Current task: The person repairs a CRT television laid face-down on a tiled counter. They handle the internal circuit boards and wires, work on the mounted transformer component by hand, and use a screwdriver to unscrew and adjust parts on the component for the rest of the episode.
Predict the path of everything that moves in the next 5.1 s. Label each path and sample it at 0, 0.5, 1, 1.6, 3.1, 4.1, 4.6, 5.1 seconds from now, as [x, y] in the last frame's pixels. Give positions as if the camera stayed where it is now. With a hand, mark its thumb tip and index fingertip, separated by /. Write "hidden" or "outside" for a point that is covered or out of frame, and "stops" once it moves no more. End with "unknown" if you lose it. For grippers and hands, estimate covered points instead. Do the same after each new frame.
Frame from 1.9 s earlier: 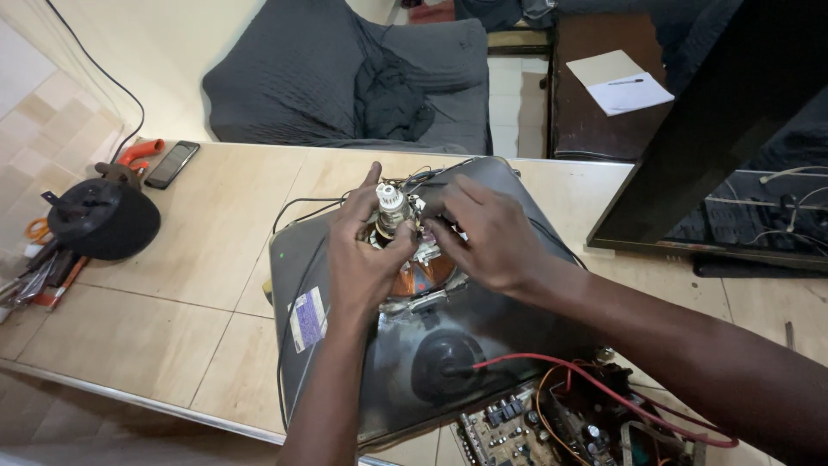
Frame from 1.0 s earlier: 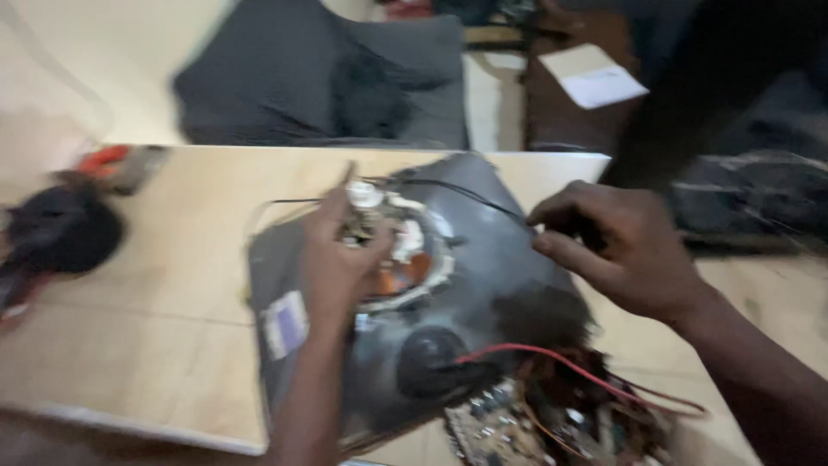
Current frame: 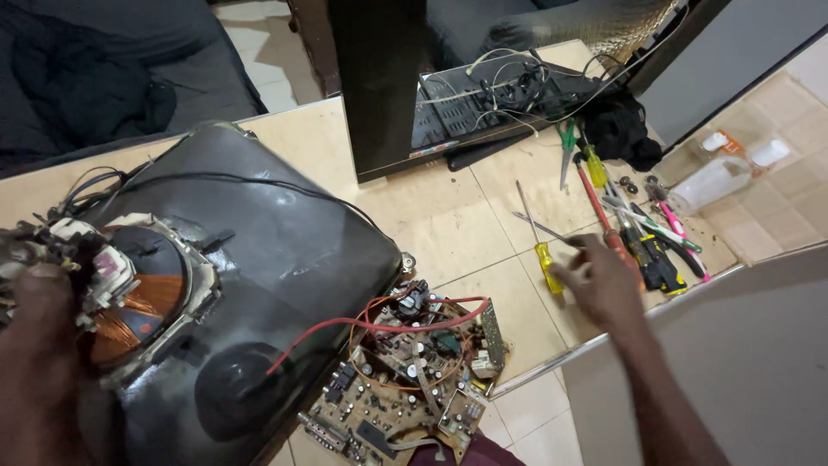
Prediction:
yellow-handled screwdriver: [541, 249] [551, 248] [294, 303] [277, 302] [264, 318] [277, 315] [285, 305] [285, 308]
left hand: [44, 271]/[62, 266] [36, 294]/outside [45, 299]/outside [59, 296]/outside [55, 292]/[8, 246] [53, 291]/outside [64, 290]/outside [64, 290]/[7, 238]
right hand: [559, 268]/[576, 243] [567, 270]/[542, 242] [327, 351]/[301, 302] [306, 352]/[281, 299] [272, 370]/[263, 316] [277, 369]/[289, 310] [294, 352]/[287, 299] [290, 350]/[278, 296]

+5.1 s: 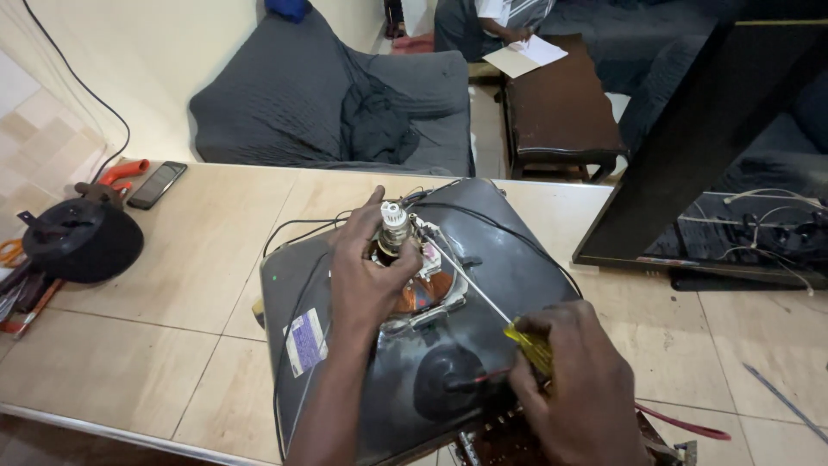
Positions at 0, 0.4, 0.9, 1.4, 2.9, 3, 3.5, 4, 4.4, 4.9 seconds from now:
yellow-handled screwdriver: [515, 330] [515, 324] [516, 322] [516, 320] [521, 296] [519, 301] [529, 290] [578, 299] [564, 335] [581, 308]
right hand: [519, 364]/[533, 317] [514, 361]/[536, 317] [515, 356]/[539, 311] [514, 352]/[539, 308] [531, 319]/[552, 275] [534, 312]/[544, 272] [547, 328]/[553, 290] [604, 335]/[607, 306] [615, 340]/[609, 308] [605, 367]/[625, 308]

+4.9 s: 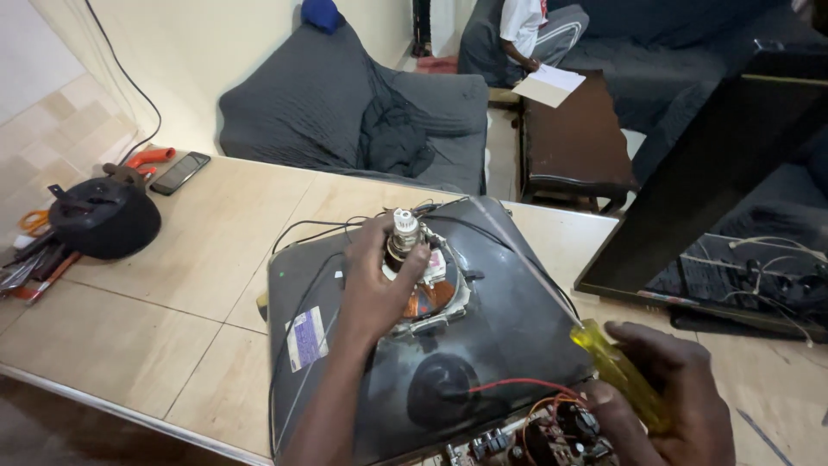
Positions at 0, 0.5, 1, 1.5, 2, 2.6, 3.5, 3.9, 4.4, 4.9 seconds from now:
yellow-handled screwdriver: [582, 333] [605, 314] [604, 331] [545, 349] [544, 344] [548, 339] [536, 304] [535, 301] [543, 304] [548, 300]
left hand: [423, 253]/[405, 224] [417, 252]/[404, 216] [412, 250]/[404, 219] [406, 260]/[403, 219] [419, 258]/[405, 218] stops
right hand: [602, 394]/[626, 338] [588, 419]/[603, 345] [574, 414]/[612, 376] [566, 422]/[560, 364] [568, 416]/[557, 362] [564, 424]/[560, 359] [578, 345]/[573, 307] [578, 344]/[574, 309] [592, 324]/[591, 322] [577, 332]/[588, 313]

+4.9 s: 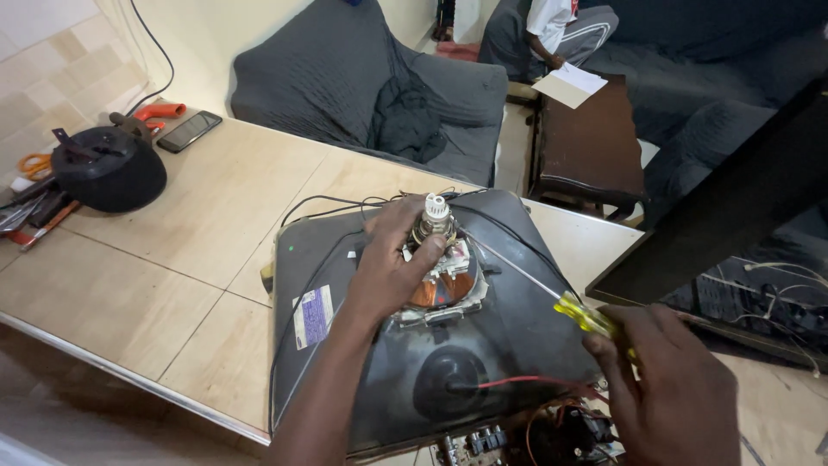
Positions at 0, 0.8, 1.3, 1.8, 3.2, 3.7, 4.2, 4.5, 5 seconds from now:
right hand: [595, 340]/[606, 322] [592, 328]/[576, 345] [587, 326]/[585, 309] [591, 345]/[599, 308] [565, 346]/[584, 315] [570, 333]/[576, 315] [564, 335]/[586, 306] [569, 319]/[583, 296] [560, 336]/[583, 308]

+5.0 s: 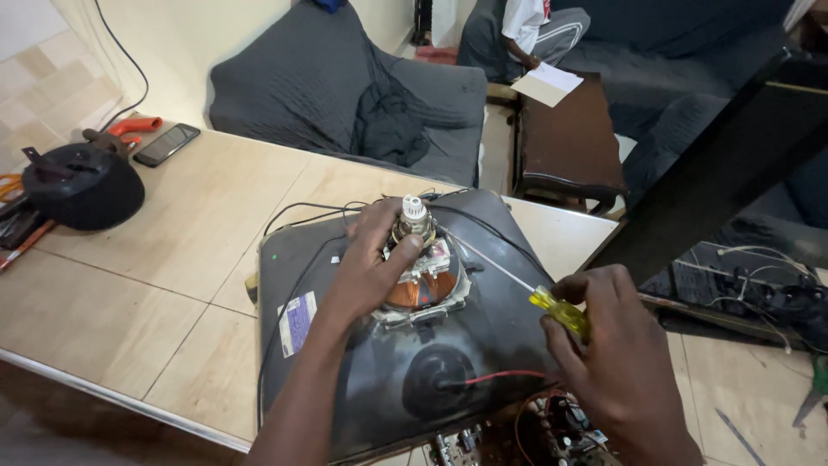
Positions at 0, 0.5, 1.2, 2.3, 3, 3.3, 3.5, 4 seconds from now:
left hand: [417, 243]/[413, 205] [414, 245]/[413, 205] [415, 248]/[420, 209] [427, 248]/[413, 225] [428, 247]/[418, 225] [434, 251]/[424, 230] [435, 246]/[424, 225] [434, 244]/[418, 232]
right hand: [546, 324]/[567, 295] [552, 319]/[560, 296] [546, 319]/[557, 298] [571, 295]/[560, 301] [560, 294]/[539, 318] [547, 302]/[549, 307] [543, 304]/[552, 283] [540, 303]/[536, 319]

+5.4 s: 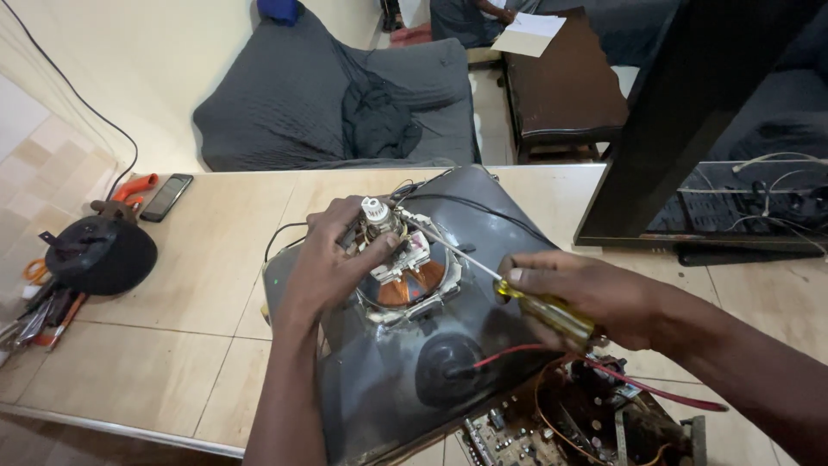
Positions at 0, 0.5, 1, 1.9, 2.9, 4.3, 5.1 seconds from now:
yellow-handled screwdriver: [507, 283] [516, 262] [514, 269] [565, 256] [516, 305] [502, 314] [500, 308]
right hand: [514, 275]/[495, 290] [530, 261]/[549, 285] [524, 288]/[533, 262] [583, 284]/[587, 262] [539, 338]/[527, 283] [528, 366]/[528, 325] [526, 357]/[527, 313]

